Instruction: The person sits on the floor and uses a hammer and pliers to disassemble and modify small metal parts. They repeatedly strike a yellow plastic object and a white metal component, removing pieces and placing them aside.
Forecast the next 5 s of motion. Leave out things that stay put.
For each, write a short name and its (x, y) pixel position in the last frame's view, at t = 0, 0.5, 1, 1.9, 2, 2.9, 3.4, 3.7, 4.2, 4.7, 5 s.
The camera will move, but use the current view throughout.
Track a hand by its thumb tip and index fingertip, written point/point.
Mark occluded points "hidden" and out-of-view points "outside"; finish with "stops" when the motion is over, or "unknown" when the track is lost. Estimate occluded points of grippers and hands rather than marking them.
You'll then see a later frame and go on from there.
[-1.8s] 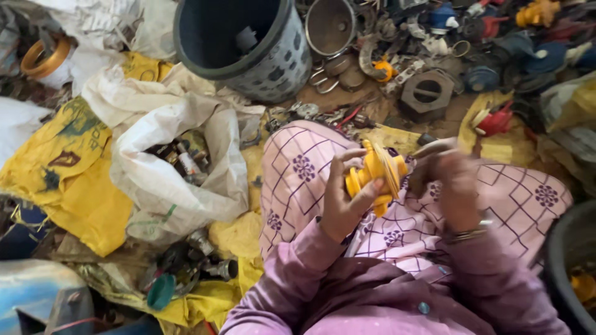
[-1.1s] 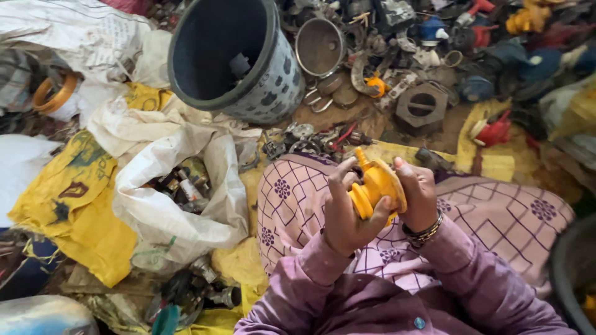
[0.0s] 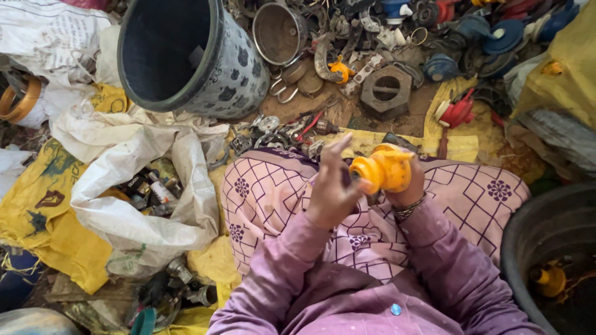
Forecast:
yellow gas regulator: (384, 169) (395, 160) (396, 159) (395, 165) (395, 165) (388, 160) (382, 163) (377, 170) (373, 175) (360, 195) (358, 197)
left hand: (372, 182)/(344, 142) (374, 176)/(367, 154) (365, 171)/(367, 154) (362, 171)/(366, 158) (363, 171)/(366, 159) (362, 170)/(360, 153) (348, 169)/(348, 160) (345, 166)/(342, 178) (342, 157)/(349, 174) (342, 168)/(348, 181) (344, 169)/(349, 176)
right hand: (370, 169)/(382, 150) (394, 148)/(376, 156) (394, 147)/(373, 158) (408, 147)/(387, 150) (406, 149)/(387, 150) (396, 143)/(374, 156) (387, 148)/(373, 146) (366, 166)/(363, 156) (369, 166)/(363, 162) (371, 171)/(367, 182) (371, 172)/(375, 184)

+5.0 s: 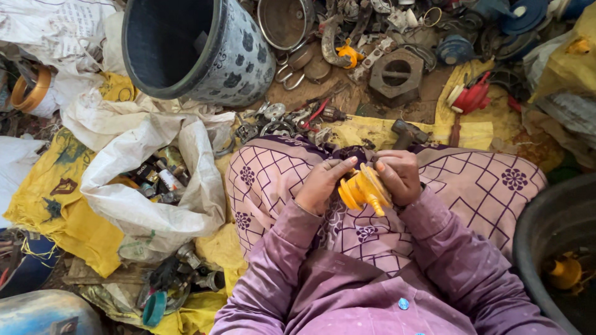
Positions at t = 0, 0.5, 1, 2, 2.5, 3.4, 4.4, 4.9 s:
yellow gas regulator: (365, 190) (402, 172) (376, 174) (375, 87) (381, 85) (389, 90) stops
hammer with wooden handle: (408, 136) (408, 136) (408, 136) (395, 158) (406, 148) (423, 106) (441, 49) outside
left hand: (352, 160)/(357, 168) (360, 160)/(354, 144) (360, 195)/(352, 154) (369, 87)/(367, 81) (386, 101)/(370, 79) (390, 105)/(376, 87) (400, 104)/(382, 91) (399, 109)/(381, 97)
right hand: (379, 164)/(383, 176) (395, 152)/(392, 155) (398, 168)/(403, 150) (400, 139)/(398, 139) (399, 135)/(390, 142) (409, 117)/(423, 100) (415, 76)/(424, 81) (423, 48)/(425, 54)

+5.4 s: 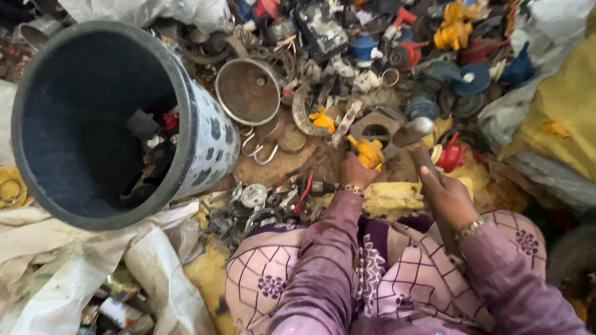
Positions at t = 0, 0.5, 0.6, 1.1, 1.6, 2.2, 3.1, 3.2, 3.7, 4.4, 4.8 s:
yellow gas regulator: (368, 153) (365, 151) (362, 152) (365, 152) (363, 152) (362, 150) (356, 136) (361, 136) (388, 204) (396, 199) (446, 101)
hammer with wooden handle: (424, 163) (432, 137) (391, 159) (550, 138) (485, 116) (392, 148) (409, 191) (406, 199) (400, 195) stops
left hand: (380, 167)/(357, 157) (375, 166)/(353, 153) (377, 165)/(357, 157) (377, 166)/(353, 154) (376, 165)/(352, 155) (379, 161)/(355, 147) (373, 156)/(360, 129) (377, 165)/(365, 131) (389, 222)/(380, 197) (363, 208)/(355, 185) (283, 148)/(282, 146)
right hand: (426, 174)/(426, 195) (423, 163)/(424, 168) (397, 169)/(404, 185) (518, 173)/(491, 168) (468, 167)/(457, 180) (407, 168)/(412, 188) (407, 223)/(412, 200) (404, 229)/(415, 208) (413, 200)/(422, 200) (418, 193)/(396, 190) (434, 87)/(449, 75)

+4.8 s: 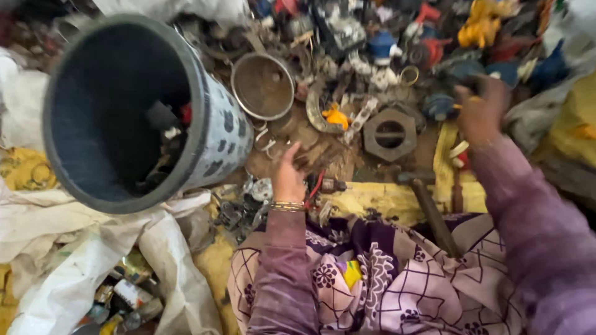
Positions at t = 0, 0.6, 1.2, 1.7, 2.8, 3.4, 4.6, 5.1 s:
yellow gas regulator: (470, 102) (479, 118) stops
white round socket part: (384, 78) (396, 79) (389, 141) (375, 166) (184, 72) (185, 126) stops
left hand: (295, 144)/(295, 142) (319, 148)/(321, 149) (337, 153)/(337, 147) (373, 182)/(367, 162) (240, 161)/(252, 153) (301, 157)/(306, 159) (328, 159)/(331, 163) (333, 160)/(336, 166)
right hand: (457, 87)/(474, 74) (400, 86)/(387, 79) (402, 171)/(397, 160) (410, 179)/(392, 168) (401, 191)/(395, 182) (408, 186)/(402, 182) (422, 82)/(422, 53) (437, 89)/(448, 73)

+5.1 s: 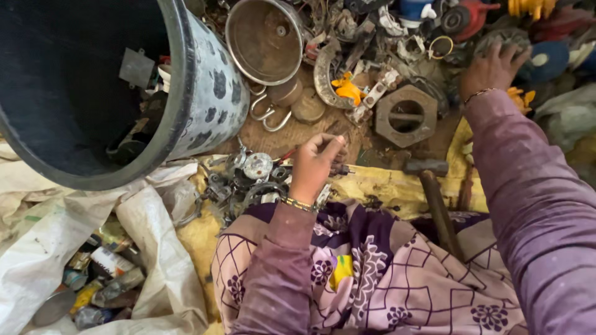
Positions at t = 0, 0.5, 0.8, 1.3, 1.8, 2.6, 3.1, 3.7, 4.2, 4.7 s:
thin brass ring: (441, 47) (441, 47) (442, 43) (330, 152) (336, 154) (341, 153) (347, 155) (337, 148) (347, 175) (365, 220)
flat copper strip: hidden hidden hidden hidden hidden hidden hidden (428, 64) (422, 188) (402, 210)
left hand: (339, 138)/(342, 144) (346, 144)/(348, 148) (335, 136)/(340, 137) (318, 138)/(328, 135) (326, 141)/(337, 138) (336, 136)/(347, 135) (341, 140)/(351, 136) (332, 130)/(343, 131) (342, 168)/(357, 154) (375, 205)/(378, 198)
right hand: (468, 63)/(486, 43) (437, 57)/(444, 42) (437, 63)/(440, 49) (432, 54)/(432, 48) unknown

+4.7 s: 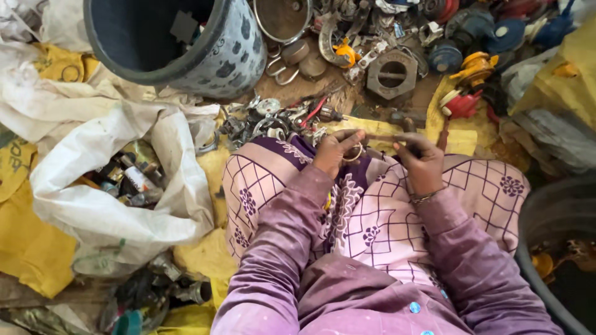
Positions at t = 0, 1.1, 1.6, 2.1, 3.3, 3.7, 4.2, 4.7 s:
thin brass ring: (351, 150) (357, 146) (359, 148) (362, 145) (363, 151) (361, 150) (362, 143) (361, 139)
flat copper strip: (382, 138) (379, 139) (385, 140) (386, 139) (387, 138) (385, 141) (381, 146) (374, 153)
left hand: (359, 134)/(363, 133) (363, 133)/(371, 131) (369, 136)/(375, 132) (371, 136)/(377, 131) (376, 139)/(377, 132) (378, 143)/(376, 132) (375, 139)/(373, 134) (374, 136)/(378, 128)
right hand: (396, 145)/(398, 136) (396, 141)/(392, 145) (404, 139)/(399, 141) (401, 143)/(400, 139) (391, 148)/(393, 148) (390, 149)/(391, 148) (387, 153)/(387, 150) (389, 152)/(388, 141)

